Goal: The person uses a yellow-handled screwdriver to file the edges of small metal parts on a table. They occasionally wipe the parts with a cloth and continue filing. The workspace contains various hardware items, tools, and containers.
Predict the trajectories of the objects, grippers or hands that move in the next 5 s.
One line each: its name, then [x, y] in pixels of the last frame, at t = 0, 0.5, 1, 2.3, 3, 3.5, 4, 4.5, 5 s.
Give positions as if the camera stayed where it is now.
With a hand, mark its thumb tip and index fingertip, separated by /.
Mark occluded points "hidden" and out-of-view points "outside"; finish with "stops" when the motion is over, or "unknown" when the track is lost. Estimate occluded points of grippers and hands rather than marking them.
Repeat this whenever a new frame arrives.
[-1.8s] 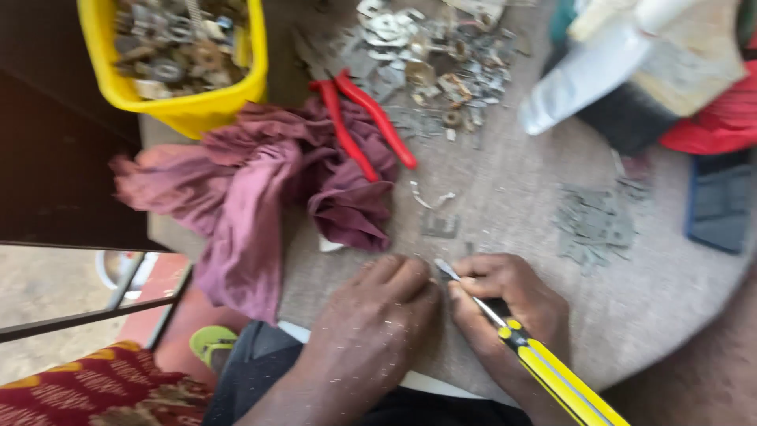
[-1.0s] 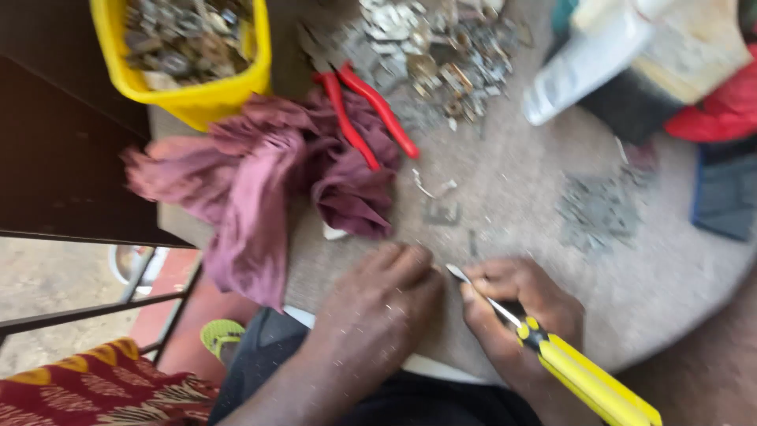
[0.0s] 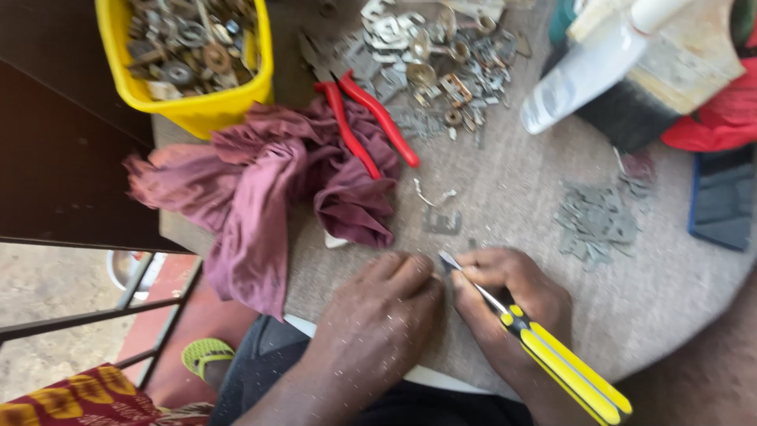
yellow-handled screwdriver: [520, 325] [521, 329] [513, 325] [524, 339] [551, 322] [546, 286] [640, 331] [615, 317] [557, 324]
left hand: [440, 296]/[426, 309] [438, 299]/[427, 307] [436, 304]/[422, 310] [426, 306]/[430, 299] [525, 316]/[497, 310] unknown
right hand: [457, 275]/[466, 279] [461, 278]/[467, 282] [454, 278]/[459, 280] [460, 294]/[470, 296] [484, 290]/[492, 283] [490, 276]/[505, 270] [546, 276]/[564, 275] [530, 261]/[547, 262] [514, 262]/[524, 253]

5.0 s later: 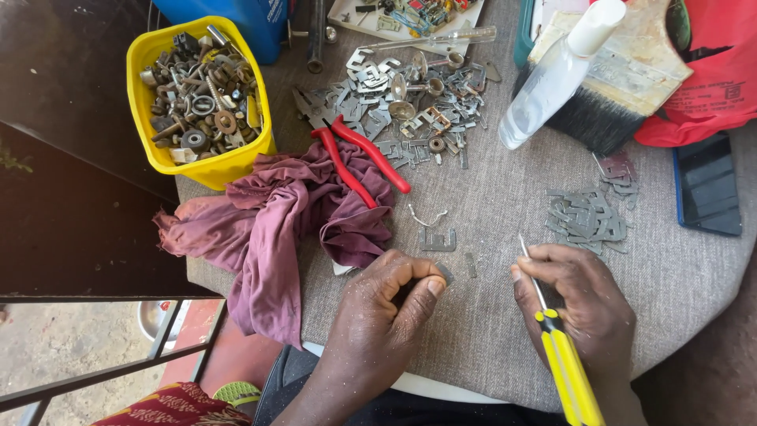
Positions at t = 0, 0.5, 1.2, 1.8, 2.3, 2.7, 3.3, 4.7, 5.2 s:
yellow-handled screwdriver: [551, 324] [493, 355] stops
mauve cloth rag: [282, 219] [282, 219] [282, 219] [287, 230] [291, 224] [293, 228] [311, 216] [298, 236] [298, 233]
small E-shaped metal plate: [444, 273] [470, 275] [419, 247] [373, 221] hidden hidden hidden hidden hidden
left hand: [441, 282]/[440, 289] [453, 290]/[459, 283] [371, 236]/[364, 247] [336, 218]/[338, 242] [374, 261]/[396, 241] [408, 247]/[405, 236] [338, 224]/[339, 214] [398, 239]/[380, 274] [389, 243]/[385, 245]
right hand: [513, 275]/[519, 265] [489, 296]/[475, 273] [423, 218]/[389, 209] [429, 217]/[421, 181] [402, 252]/[398, 243] [429, 237]/[423, 227] [454, 233]/[444, 216] [422, 264]/[407, 251] [425, 256]/[417, 248]

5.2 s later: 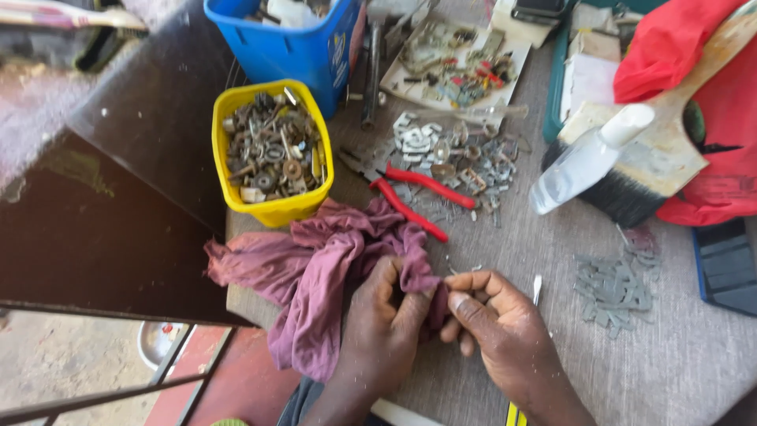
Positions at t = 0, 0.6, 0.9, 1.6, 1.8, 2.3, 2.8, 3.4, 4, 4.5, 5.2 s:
small E-shaped metal plate: hidden [433, 291] [426, 288] [440, 284] [444, 283] [594, 300] hidden hidden hidden hidden hidden
small E-shaped metal plate: [469, 294] [469, 294] [469, 294] [469, 294] [469, 294] [469, 294] [464, 295] [461, 286] [442, 278] [458, 287] [454, 293]
left hand: [427, 286]/[423, 288] [430, 303]/[423, 253] [432, 294]/[436, 302] [424, 292]/[417, 307] [400, 282]/[410, 289] [361, 287]/[372, 252] [378, 284]/[371, 266] [391, 280]/[409, 287] [436, 299]/[438, 300] [432, 287]/[430, 320] [440, 296]/[435, 313]
right hand: [454, 302]/[446, 293] [458, 300]/[445, 290] [445, 300]/[439, 298] [434, 302]/[443, 319] [460, 294]/[463, 303] [601, 296]/[599, 298] [468, 311]/[471, 283] [478, 291]/[467, 297] [453, 302]/[451, 293] [458, 304]/[452, 308] [447, 320]/[443, 301]

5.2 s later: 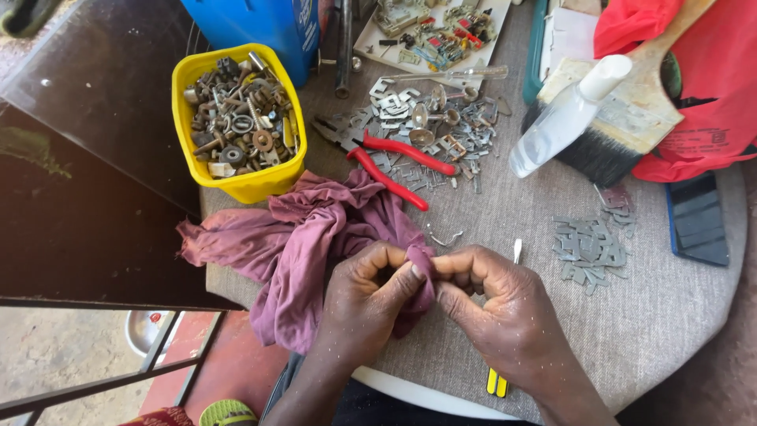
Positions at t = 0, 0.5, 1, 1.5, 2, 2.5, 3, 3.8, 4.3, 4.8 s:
yellow-handled screwdriver: [498, 376] [498, 376] [498, 376] [498, 376] [498, 376] [498, 376] [498, 376] [498, 376] [498, 318] [624, 320]
mauve cloth rag: [305, 246] [305, 251] [301, 250] [300, 250] [299, 250] [305, 252] [299, 251] [301, 244] [288, 245] [288, 245]
small E-shaped metal plate: [438, 260] [436, 265] [432, 268] [445, 271] [438, 287] [448, 271] [441, 276] [464, 291] [464, 291] [460, 300]
left hand: [425, 264]/[419, 281] [435, 281]/[428, 277] [415, 255]/[411, 298] [404, 256]/[420, 276] [423, 262]/[411, 288] [420, 274]/[431, 245] [438, 282]/[425, 294] [419, 290]/[413, 272] [453, 314]/[460, 314] [451, 305]/[433, 309]
right hand: [432, 287]/[427, 269] [441, 273]/[450, 256] [437, 287]/[445, 260] [457, 282]/[468, 256] [442, 303]/[452, 279] [472, 278]/[463, 263] [447, 286]/[440, 277] [497, 296]/[491, 285] [504, 328]/[473, 311] [618, 310]/[637, 311]

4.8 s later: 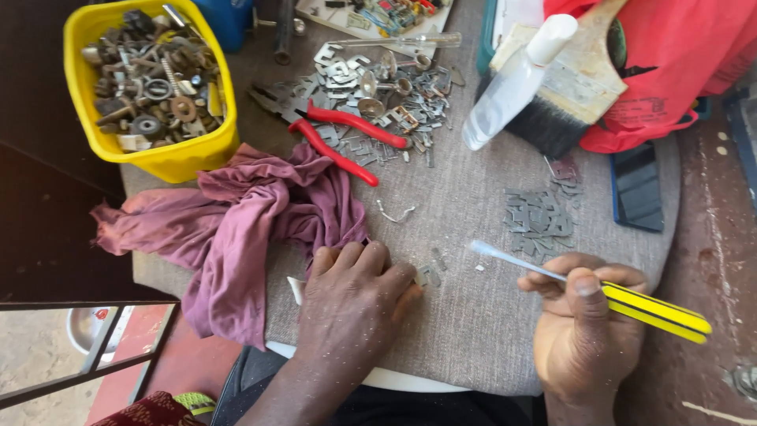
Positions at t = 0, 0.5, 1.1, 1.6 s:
yellow-handled screwdriver: [591, 290] [532, 319] [489, 307] [480, 286]
small E-shaped metal plate: [427, 277] [422, 273] [428, 266] [431, 261]
left hand: [419, 283]/[400, 288] [417, 285]/[402, 280] [426, 263]/[402, 281] [425, 262]/[403, 282]
right hand: [582, 279]/[599, 280] [482, 311]/[488, 306] [459, 307]/[460, 303] [455, 299]/[458, 298]

